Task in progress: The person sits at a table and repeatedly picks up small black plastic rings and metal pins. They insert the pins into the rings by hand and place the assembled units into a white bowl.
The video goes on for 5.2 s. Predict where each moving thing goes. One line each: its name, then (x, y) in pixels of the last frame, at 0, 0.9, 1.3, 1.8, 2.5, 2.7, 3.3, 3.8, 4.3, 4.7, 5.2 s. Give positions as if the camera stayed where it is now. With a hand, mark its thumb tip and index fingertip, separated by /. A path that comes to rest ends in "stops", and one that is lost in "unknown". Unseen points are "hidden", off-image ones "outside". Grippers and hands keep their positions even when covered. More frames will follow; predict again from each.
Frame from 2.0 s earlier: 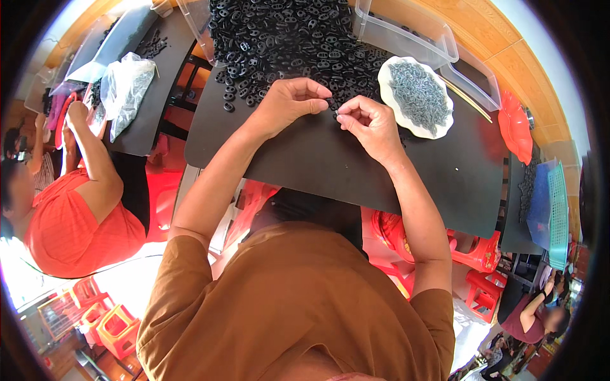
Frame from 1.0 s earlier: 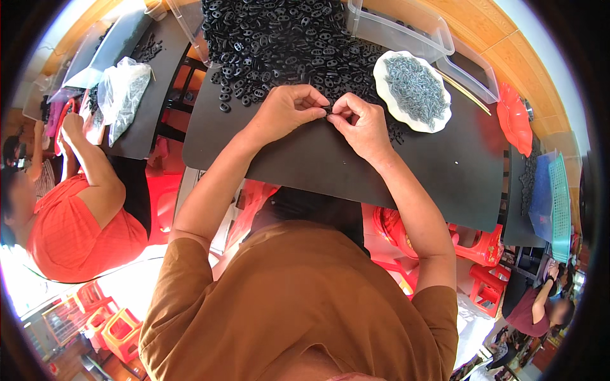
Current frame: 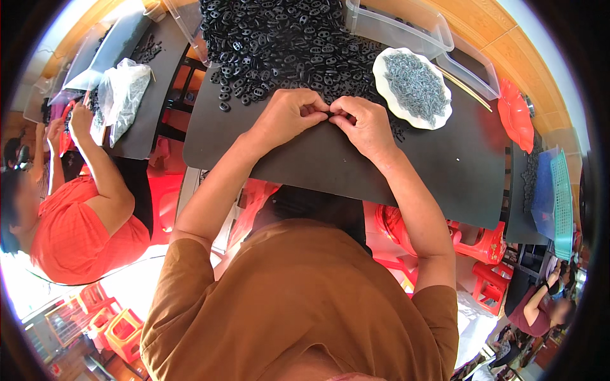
black oval plastic ring: (330, 113) (330, 113) (331, 112) (332, 111) (331, 107) (332, 105) (334, 98) (334, 100) (333, 110) stops
left hand: (322, 115)/(323, 109) (323, 115)/(324, 109) (324, 114)/(325, 108) (326, 114)/(327, 109) (323, 109)/(323, 105) (324, 109)/(324, 103) (326, 100)/(328, 97) (327, 104)/(327, 100) (324, 111)/(324, 106) (325, 113)/(328, 106) (326, 113)/(329, 106)
right hand: (335, 118)/(337, 112) (337, 116)/(337, 111) (338, 115)/(339, 111) (339, 114)/(339, 107) (335, 114)/(338, 103) (338, 110)/(342, 100) (337, 107)/(341, 98) (336, 109)/(342, 98) (336, 114)/(338, 106) (337, 115)/(340, 111) (337, 115)/(339, 111)

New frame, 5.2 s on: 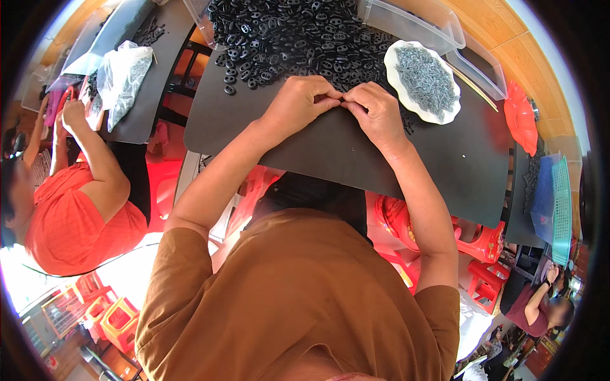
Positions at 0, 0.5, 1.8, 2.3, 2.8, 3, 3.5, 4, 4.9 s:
left hand: (335, 101)/(339, 94) (335, 102)/(336, 97) (335, 96)/(336, 91) (334, 97)/(335, 92) (336, 101)/(335, 96) (336, 100)/(338, 96) (335, 102)/(338, 98) (359, 84)/(361, 80) (403, 69)/(407, 65)
right hand: (346, 104)/(349, 100) (345, 104)/(350, 102) (350, 102)/(349, 100) (350, 104)/(347, 102) (352, 99)/(353, 96) (393, 33)/(395, 34) (376, 99)/(374, 89) (372, 121)/(378, 115) (389, 94)/(391, 89)

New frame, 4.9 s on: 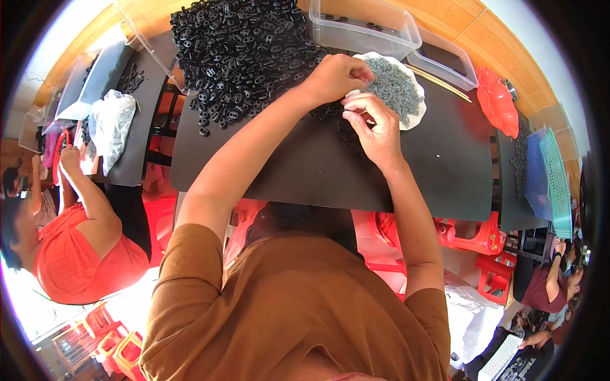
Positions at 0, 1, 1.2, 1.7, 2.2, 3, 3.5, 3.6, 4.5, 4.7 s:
small black plastic insert: (343, 108) (355, 93) (373, 91) (352, 93) (347, 97) stops
small metal spring pin: hidden (353, 85) (358, 86) (344, 92) stops
left hand: (362, 84)/(367, 79) (352, 90)/(351, 81) (352, 85)/(351, 77) (336, 94)/(335, 88) (338, 96)/(337, 90) stops
right hand: (348, 112)/(349, 106) (360, 96)/(358, 89) (376, 93)/(376, 87) (354, 94)/(352, 90) (347, 102)/(348, 95) (349, 100)/(351, 97) stops

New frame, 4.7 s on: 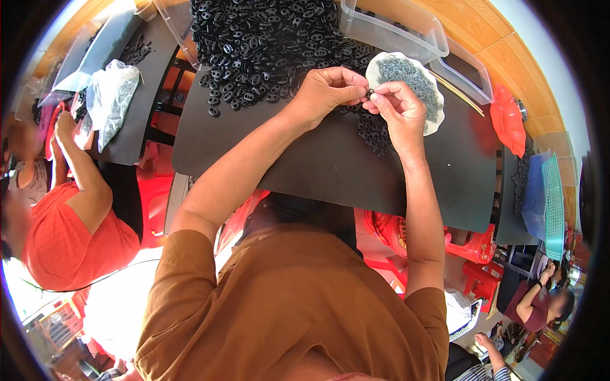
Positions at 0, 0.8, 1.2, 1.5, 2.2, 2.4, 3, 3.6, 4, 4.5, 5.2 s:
left hand: (362, 90)/(364, 85) (365, 88)/(367, 85) (363, 86)/(367, 82) (362, 88)/(365, 83) (362, 91)/(363, 87) (363, 89)/(364, 86) (364, 87)/(364, 96) (361, 98)/(359, 101) (363, 91)/(362, 96) stops

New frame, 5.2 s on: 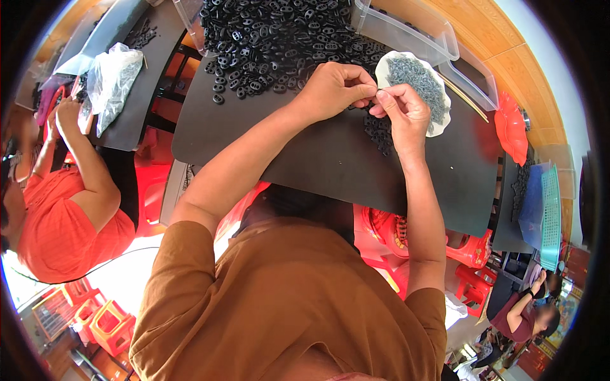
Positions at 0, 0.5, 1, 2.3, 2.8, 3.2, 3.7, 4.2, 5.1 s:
small black plastic insert: (378, 90) (380, 86) (375, 94) (368, 97) (351, 104) (349, 103) (346, 107) (342, 110) hidden
black oval plastic ring: hidden hidden hidden hidden (316, 88) (337, 95) (341, 100) (341, 103) (339, 109)
left hand: (374, 90)/(373, 93) (375, 77)/(379, 84) (372, 98)/(371, 101) (307, 95)/(307, 81) (311, 90)/(312, 83) (331, 95)/(338, 89) (335, 100)/(341, 95) (335, 104)/(338, 98) (332, 110)/(336, 105)
right hand: (380, 91)/(380, 97) (388, 85)/(384, 89) (379, 94)/(377, 94) (366, 102)/(366, 92) (353, 108)/(354, 104) (351, 106)/(351, 103) (347, 110)/(349, 106) (343, 112)/(346, 110) (335, 118)/(345, 107)

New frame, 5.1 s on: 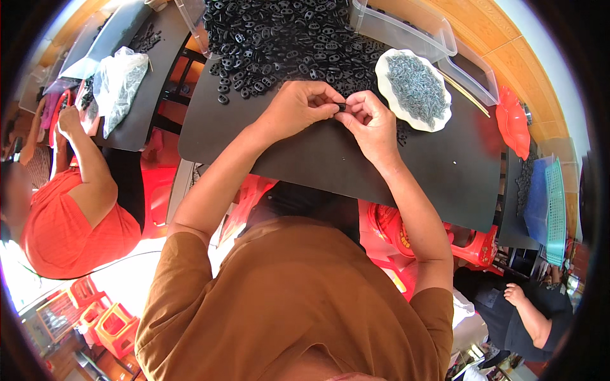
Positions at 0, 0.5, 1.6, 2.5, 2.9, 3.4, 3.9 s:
black oval plastic ring: (341, 107) (341, 115) (343, 121) (341, 125) (349, 109) hidden hidden
left hand: (334, 108)/(338, 103) (334, 117)/(339, 111) (338, 122)/(342, 117) (336, 123)/(338, 121) (338, 110)/(341, 107) (339, 119)/(341, 116) (342, 110)/(353, 96)
right hand: (338, 116)/(347, 105) (340, 123)/(343, 106) (345, 124)/(351, 115) (347, 126)/(352, 125) (355, 116)/(356, 110) (405, 53)/(405, 49) (398, 86)/(398, 80)

